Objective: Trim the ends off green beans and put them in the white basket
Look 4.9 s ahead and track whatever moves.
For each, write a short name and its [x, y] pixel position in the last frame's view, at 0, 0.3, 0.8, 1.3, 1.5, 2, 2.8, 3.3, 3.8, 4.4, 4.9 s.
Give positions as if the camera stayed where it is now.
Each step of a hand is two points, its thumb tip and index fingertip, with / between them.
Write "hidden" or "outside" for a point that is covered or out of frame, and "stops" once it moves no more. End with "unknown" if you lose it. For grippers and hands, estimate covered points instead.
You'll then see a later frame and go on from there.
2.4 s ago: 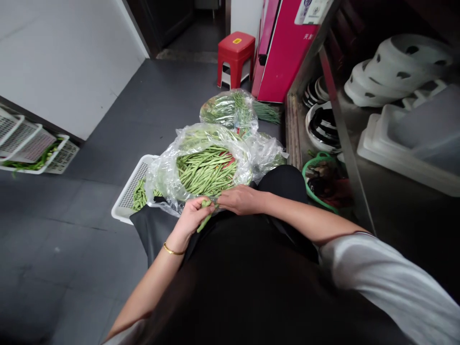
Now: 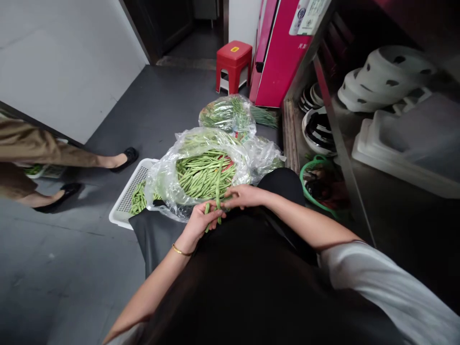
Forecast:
bunch of snapped green beans: [209, 215] [209, 217] [205, 216] [195, 210] [207, 214] [200, 196] [203, 205] [198, 211] [203, 214] [199, 211] [207, 213]
long green bean: hidden hidden hidden hidden hidden hidden [209, 184] [196, 199] [201, 200] [215, 204] [220, 197]
left hand: [223, 211]/[223, 207] [219, 212]/[217, 213] [216, 206]/[214, 209] [201, 196]/[200, 200] [219, 209]/[215, 209] [212, 197]/[208, 196] [210, 194]/[211, 197] [208, 202]/[207, 198] [209, 204]/[212, 204] [205, 195]/[204, 201] [217, 208]/[212, 204]
right hand: [223, 209]/[226, 208] [219, 195]/[222, 196] [214, 199]/[217, 200] [216, 205]/[214, 207] [221, 212]/[223, 215] [213, 186]/[216, 199] [218, 212]/[221, 208] [224, 210]/[230, 217] [229, 184]/[235, 190] [216, 199]/[220, 203] [213, 202]/[220, 206]

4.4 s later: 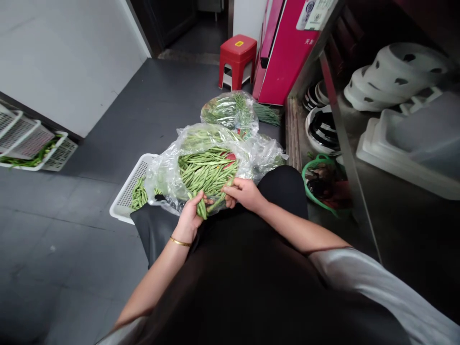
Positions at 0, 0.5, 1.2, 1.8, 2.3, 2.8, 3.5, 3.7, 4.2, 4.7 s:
bunch of snapped green beans: [201, 206] [209, 208] [215, 215] [205, 200] [202, 197] [204, 206] [207, 208] [209, 213] [208, 205] [202, 206]
left hand: [207, 190]/[206, 196] [219, 204]/[214, 199] [226, 219]/[225, 205] [211, 194]/[214, 188] [208, 187]/[208, 184] [213, 202]/[212, 198] [216, 201]/[213, 201] [221, 209]/[217, 207] [215, 196]/[213, 196] [210, 196]/[208, 195]
right hand: [219, 193]/[223, 198] [216, 197]/[222, 201] [230, 218]/[234, 220] [225, 169]/[230, 169] [223, 184]/[225, 184] [223, 204]/[221, 214] [213, 203]/[217, 201] [220, 208]/[223, 207] [218, 196]/[225, 197] unknown

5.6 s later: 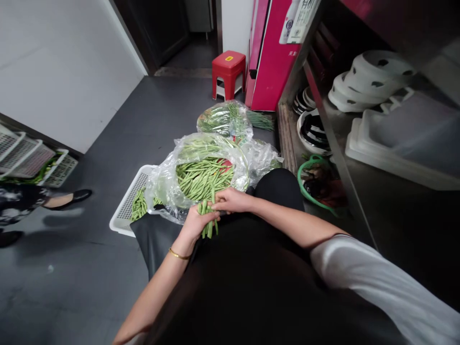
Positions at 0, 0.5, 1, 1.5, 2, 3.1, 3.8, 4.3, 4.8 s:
bunch of snapped green beans: [208, 218] [202, 213] [202, 217] [136, 208] [139, 193] hidden hidden hidden hidden
left hand: [222, 214]/[219, 210] [214, 206]/[211, 205] [212, 212]/[211, 208] [147, 203]/[145, 198] [120, 186]/[116, 183] [215, 201]/[220, 204] [219, 205]/[222, 214] [203, 194]/[203, 200] [211, 196]/[209, 203]
right hand: [215, 207]/[221, 207] [224, 203]/[227, 202] [217, 204]/[222, 207] [230, 207]/[232, 203] [223, 170]/[225, 170] [226, 208]/[225, 204] [230, 175]/[234, 180] [219, 191]/[224, 194] [211, 211]/[219, 212]

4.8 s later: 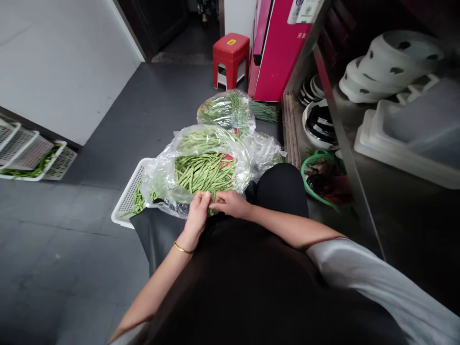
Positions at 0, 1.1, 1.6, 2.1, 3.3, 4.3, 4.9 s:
second bunch of snapped green beans: [211, 202] [197, 203] [191, 200] [203, 200] [203, 206] [204, 208] [207, 210]
left hand: [210, 192]/[208, 199] [202, 197]/[205, 201] [200, 189]/[202, 191] [216, 191]/[212, 187] [208, 195]/[206, 198] [211, 206]/[211, 204] [214, 196]/[214, 200]
right hand: [211, 207]/[218, 208] [209, 185]/[217, 195] [192, 179]/[198, 181] [213, 189]/[217, 195] [211, 212]/[211, 215] [215, 195]/[219, 199] [221, 183]/[220, 183]

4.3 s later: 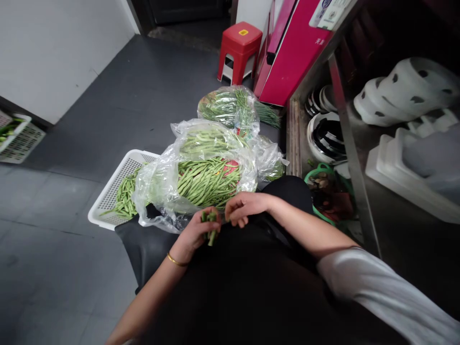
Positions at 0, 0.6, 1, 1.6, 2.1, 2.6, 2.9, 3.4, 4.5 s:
second bunch of snapped green beans: [211, 225] [214, 229] [211, 222] [206, 231] [210, 225] [225, 231] [215, 230] [203, 217] [205, 228]
left hand: [219, 225]/[217, 221] [223, 212]/[221, 216] [227, 219]/[223, 220] [221, 222]/[216, 222] [223, 218]/[220, 213] [239, 229]/[232, 231] [221, 222]/[221, 223] [213, 207]/[213, 208] [222, 220]/[218, 222]
right hand: [224, 211]/[226, 214] [231, 197]/[229, 196] [238, 237]/[238, 236] [228, 208]/[231, 208] [225, 219]/[227, 213] [224, 205]/[226, 213] [231, 214]/[238, 211] [221, 177]/[224, 178] [227, 216]/[231, 215]

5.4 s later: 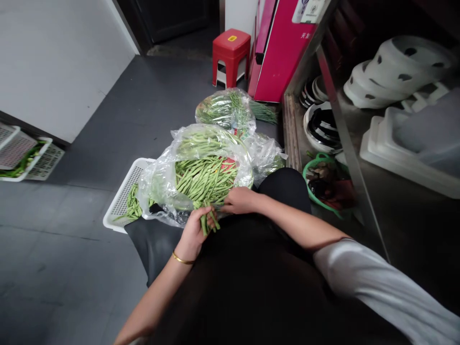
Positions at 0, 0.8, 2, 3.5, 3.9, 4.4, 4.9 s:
second bunch of snapped green beans: [207, 218] [207, 208] [201, 212] [206, 221] [207, 225] [94, 197] [133, 203]
left hand: [212, 209]/[210, 215] [215, 200]/[217, 200] [212, 207]/[210, 205] [219, 217]/[218, 213] [223, 219]/[220, 214] [108, 185]/[101, 185] [177, 223]/[186, 214]
right hand: [220, 207]/[228, 207] [230, 216]/[233, 218] [215, 214]/[223, 221] [218, 221]/[224, 210] [219, 212]/[228, 219] [224, 171]/[221, 171] [229, 178]/[229, 179]

